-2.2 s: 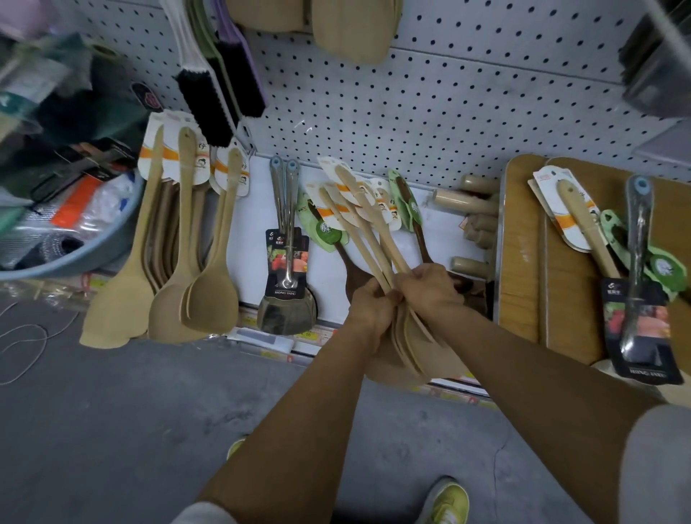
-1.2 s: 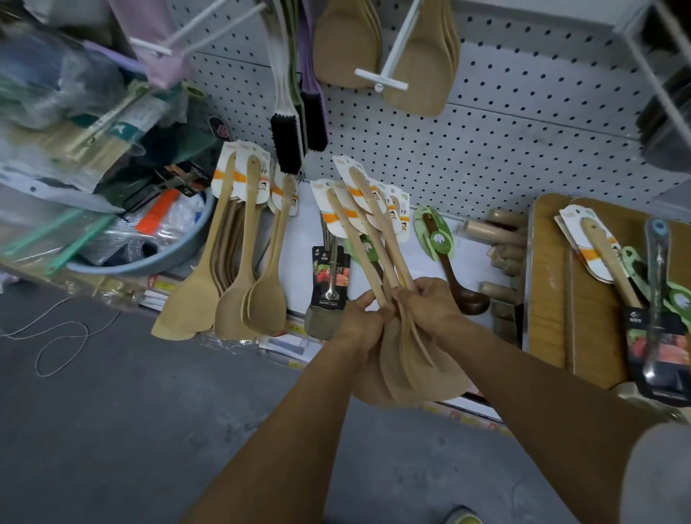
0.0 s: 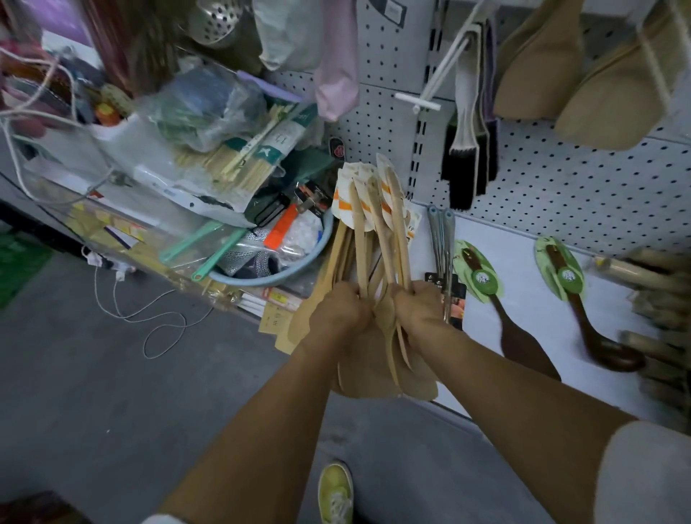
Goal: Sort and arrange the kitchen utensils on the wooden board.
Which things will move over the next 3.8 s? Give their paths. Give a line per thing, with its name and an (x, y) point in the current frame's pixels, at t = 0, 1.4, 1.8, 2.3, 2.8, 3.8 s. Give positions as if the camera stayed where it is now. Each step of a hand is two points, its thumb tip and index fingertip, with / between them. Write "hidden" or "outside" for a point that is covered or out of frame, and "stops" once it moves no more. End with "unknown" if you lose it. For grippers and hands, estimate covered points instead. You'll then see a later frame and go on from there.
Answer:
bunch of light wooden spatulas: (380, 286) (362, 283) (370, 281) (372, 281) (369, 290) (366, 289)
left hand: (375, 297)/(373, 305) (349, 281)/(353, 267) (381, 295)/(382, 282) (379, 294)/(379, 278) (359, 295)/(340, 269) (349, 291)/(341, 269)
right hand: (395, 284)/(393, 291) (374, 297)/(365, 285) (382, 306)/(370, 291) (386, 307)/(383, 290) (392, 299)/(385, 298) (382, 291)/(374, 292)

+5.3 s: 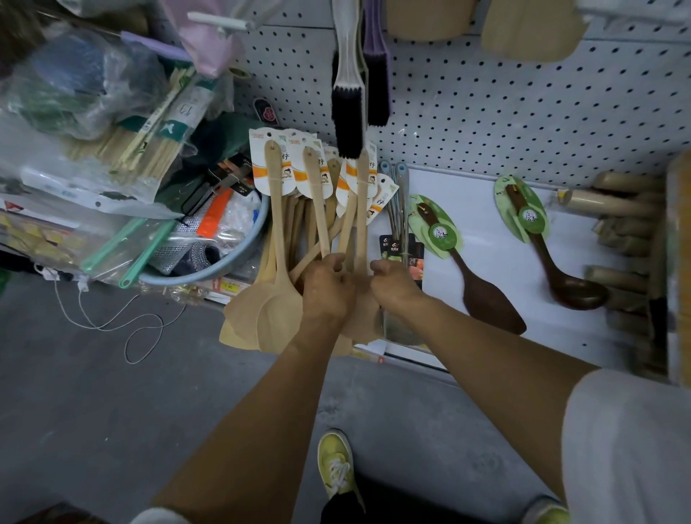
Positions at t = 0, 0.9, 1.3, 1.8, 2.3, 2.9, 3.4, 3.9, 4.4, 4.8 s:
pair of steel spatulas with black labels: (402, 248) (403, 255) (426, 260) (430, 260) stops
dark wooden spatula with green tag: (466, 272) (464, 270) (478, 274) (483, 273) (486, 272) (480, 273) stops
dark wooden ladle with green tag: (542, 248) (542, 248) (542, 248) (542, 248) (548, 249) (560, 260) outside outside outside outside
left hand: (346, 273)/(344, 258) (435, 299)/(398, 261) (454, 312)/(419, 267) (456, 311)/(420, 268) (533, 309)/(525, 283) (609, 310)/(624, 298) outside outside outside outside
right hand: (371, 279)/(360, 267) (466, 313)/(484, 275) (479, 316)/(503, 283) (503, 308)/(516, 288) (578, 308)/(580, 280) (655, 311)/(640, 282) outside outside outside outside

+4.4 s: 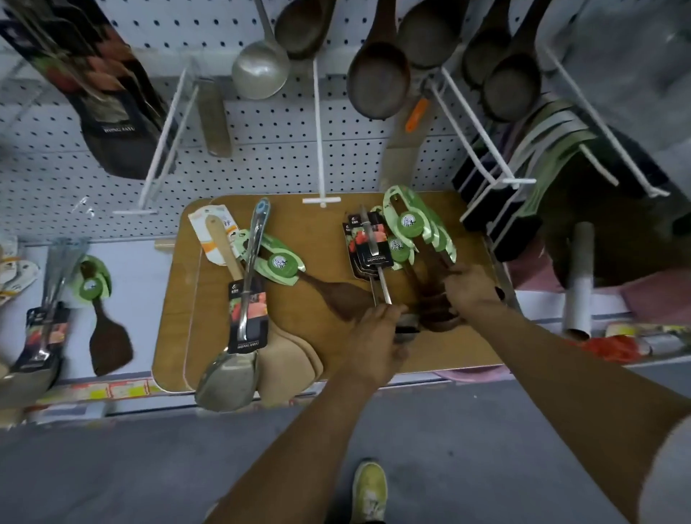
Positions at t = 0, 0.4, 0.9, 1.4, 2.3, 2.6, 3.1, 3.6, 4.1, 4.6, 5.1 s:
dark wooden ladle with green tag: (426, 254) (417, 258) (402, 256) stops
steel spatula with blue-tipped handle: (246, 308) (246, 308) (246, 308) (246, 308) (240, 305) (229, 313) (136, 348) (9, 357) (26, 327) (35, 327) (35, 327)
dark wooden spatula with green tag: (315, 283) (315, 283) (315, 283) (307, 277) (287, 288) (285, 293) (203, 310) (101, 323) (118, 317) (107, 319) (105, 314)
left hand: (406, 344)/(407, 308) (397, 336)/(412, 323) (393, 337)/(393, 320) (290, 322)/(287, 301) (239, 324)/(237, 320) (225, 330)/(226, 329) (131, 364)/(136, 364) outside (10, 332)/(12, 342) (9, 343)/(7, 339) (63, 327)/(62, 314)
right hand: (448, 282)/(440, 276) (440, 286)/(435, 277) (427, 285)/(433, 265) (312, 281)/(315, 271) (269, 276)/(272, 280) (264, 285)/(281, 286) (182, 307)/(179, 309) (83, 329)/(79, 316) (112, 323)/(112, 309) (104, 326)/(113, 310) (105, 325)/(98, 317)

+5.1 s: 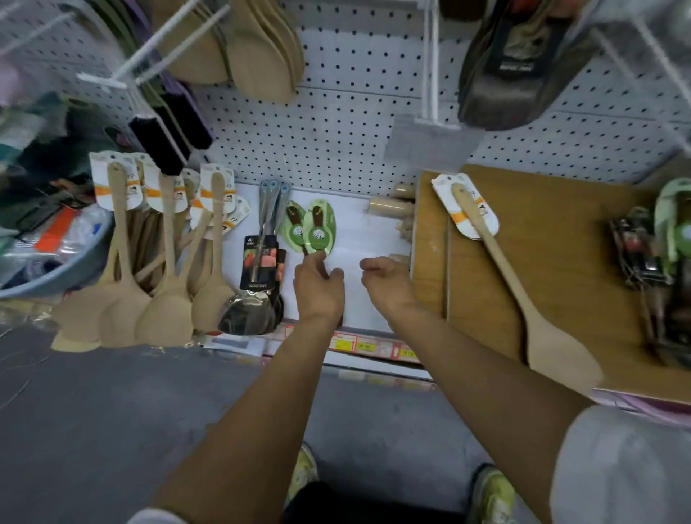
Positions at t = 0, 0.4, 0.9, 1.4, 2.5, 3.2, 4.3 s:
pair of steel spatulas with black labels: (275, 263) (275, 263) (275, 263) (275, 263) (275, 263) (275, 263) (304, 264)
dark wooden spatula with green tag: (299, 240) (299, 240) (299, 240) (299, 240) (299, 240) (299, 240) (346, 263)
steel spatula with blue-tipped handle: (259, 263) (259, 263) (259, 263) (259, 263) (259, 263) (259, 263) (296, 263)
dark wooden spatula with green tag: (318, 243) (318, 243) (318, 243) (318, 243) (318, 243) (318, 243) (359, 270)
small stack of light wooden spatulas: (518, 292) (505, 275) (501, 291) (455, 302) (137, 260) (154, 251) (151, 259)
left hand: (335, 270)/(325, 256) (481, 301)/(474, 292) (528, 309)/(529, 301) (469, 313)/(472, 308) (145, 271)/(141, 260) (156, 269)/(149, 244) (307, 303)/(303, 267)
right hand: (371, 277)/(359, 266) (506, 285)/(496, 266) (519, 309)/(507, 302) (476, 303)/(466, 303) (163, 280)/(143, 275) (190, 282)/(181, 275) (334, 297)/(340, 278)

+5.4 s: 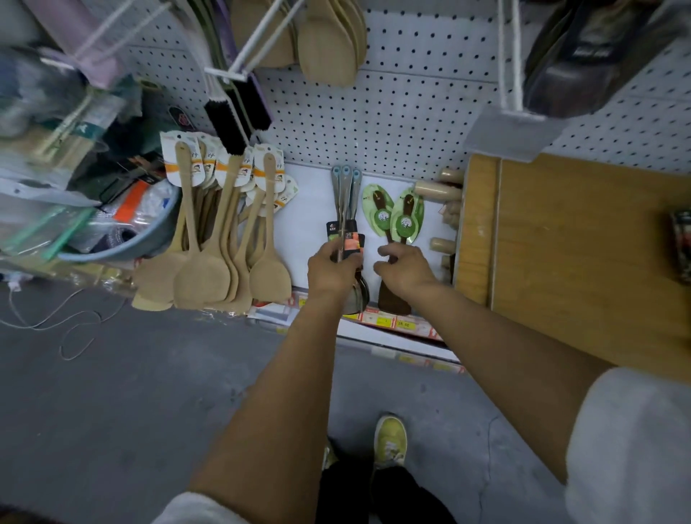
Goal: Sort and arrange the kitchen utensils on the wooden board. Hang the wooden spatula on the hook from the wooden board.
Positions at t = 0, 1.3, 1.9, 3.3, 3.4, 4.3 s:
pair of steel spatulas with black labels: (352, 240) (333, 241) stops
small stack of light wooden spatulas: (216, 232) (216, 232) (216, 232) (229, 231) (228, 233) (169, 255)
left hand: (357, 256)/(348, 241) (86, 219)/(102, 208) (153, 226)/(153, 220) (225, 230)/(237, 229) (222, 234)/(233, 233) (167, 242)/(168, 247)
right hand: (376, 263)/(379, 250) (190, 259)/(197, 258) (209, 244)/(205, 241) (229, 240)/(226, 241) (228, 241)/(226, 240) (175, 251)/(166, 266)

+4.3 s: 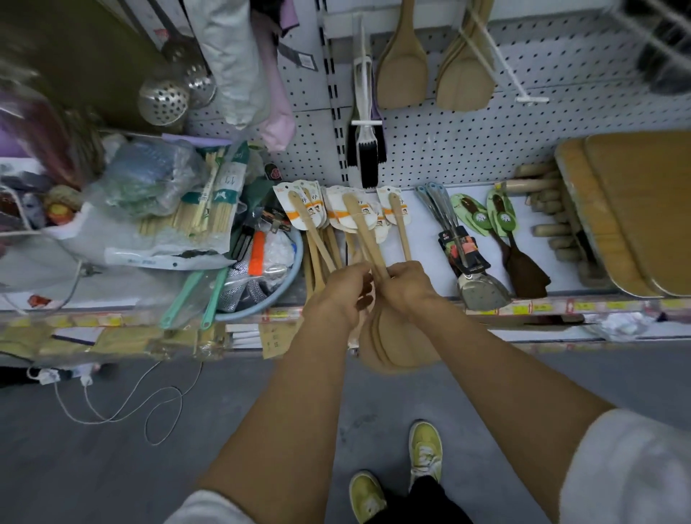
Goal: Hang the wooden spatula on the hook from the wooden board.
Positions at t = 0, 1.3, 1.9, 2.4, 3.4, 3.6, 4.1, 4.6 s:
small stack of light wooden spatulas: (380, 279) hidden hidden outside (500, 54) (492, 31) outside outside

